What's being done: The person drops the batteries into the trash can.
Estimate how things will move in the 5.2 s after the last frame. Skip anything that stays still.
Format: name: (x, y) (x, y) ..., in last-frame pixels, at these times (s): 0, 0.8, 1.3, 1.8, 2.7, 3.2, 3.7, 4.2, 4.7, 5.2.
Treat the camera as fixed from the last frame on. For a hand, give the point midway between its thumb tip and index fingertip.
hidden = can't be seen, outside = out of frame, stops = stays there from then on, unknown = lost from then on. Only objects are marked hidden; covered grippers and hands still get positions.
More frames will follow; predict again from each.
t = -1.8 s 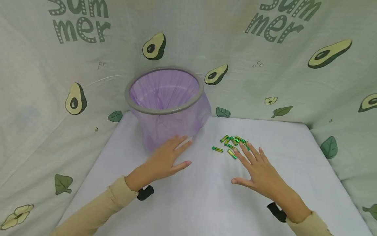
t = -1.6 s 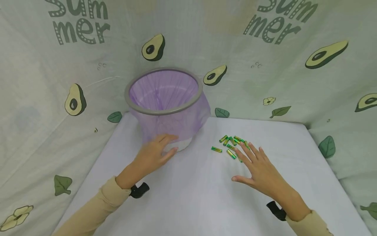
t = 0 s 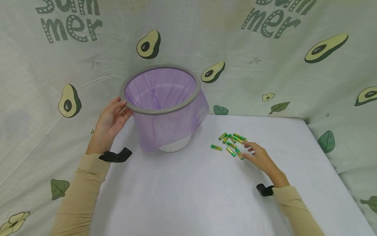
green and gold battery: (239, 154) (239, 154) (239, 154) (239, 153) (239, 145) (231, 127) (219, 107) (203, 99) (191, 99) (184, 100)
right hand: (245, 150) (245, 160) (245, 161) (247, 160) (245, 145) (239, 128) (228, 108) (211, 98) (199, 97) (191, 99)

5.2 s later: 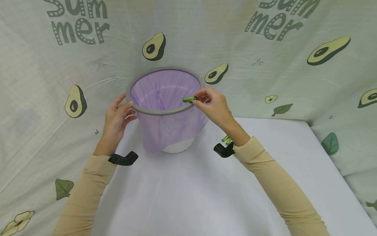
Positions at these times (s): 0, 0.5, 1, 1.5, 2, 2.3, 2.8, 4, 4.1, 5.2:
right hand: (196, 98) (197, 100) (205, 102) (219, 107) (234, 114) (242, 118) (250, 125) (255, 144) (254, 145) (254, 149)

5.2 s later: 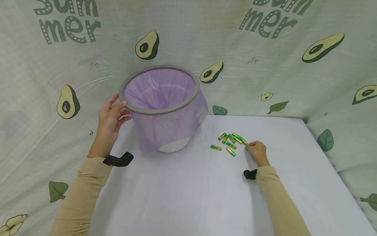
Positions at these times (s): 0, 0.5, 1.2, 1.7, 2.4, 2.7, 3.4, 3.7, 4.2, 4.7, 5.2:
green and gold battery: (245, 142) (245, 144) (247, 138) (240, 122) (219, 104) (203, 100) (187, 101) (185, 100) hidden hidden hidden
right hand: (251, 148) (251, 147) (255, 139) (246, 123) (225, 106) (209, 100) (192, 101) (188, 99) (193, 101) (200, 102) (213, 111)

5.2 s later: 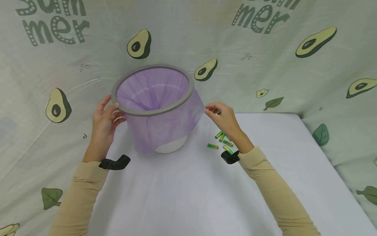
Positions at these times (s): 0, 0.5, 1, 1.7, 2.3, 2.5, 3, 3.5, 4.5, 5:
green and gold battery: (228, 150) (228, 150) (228, 150) (228, 150) (228, 150) (228, 149) (228, 149) (230, 148) (228, 129) (221, 111)
right hand: (207, 109) (216, 119) (222, 127) (230, 141) (231, 150) (232, 151) (232, 152) (233, 151) (231, 131) (222, 112)

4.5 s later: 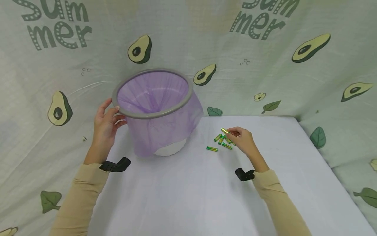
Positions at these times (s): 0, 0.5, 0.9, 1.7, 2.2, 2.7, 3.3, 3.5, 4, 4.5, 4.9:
green and gold battery: (226, 132) (218, 114) (208, 106) (184, 99) (176, 103) hidden hidden hidden hidden hidden hidden
right hand: (229, 134) (220, 115) (210, 107) (186, 99) (177, 102) (179, 103) (199, 106) (207, 108) (225, 119) (235, 131) (235, 140)

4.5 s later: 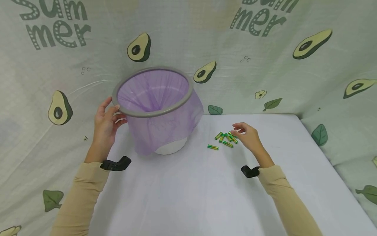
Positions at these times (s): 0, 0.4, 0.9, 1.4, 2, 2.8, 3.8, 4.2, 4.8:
green and gold battery: (228, 144) (228, 144) (228, 144) (228, 144) (226, 145) (228, 144) (229, 139) (222, 128) (202, 108)
right hand: (235, 129) (236, 138) (234, 146) (233, 149) (233, 150) (234, 148) (235, 140) (228, 129) (208, 109)

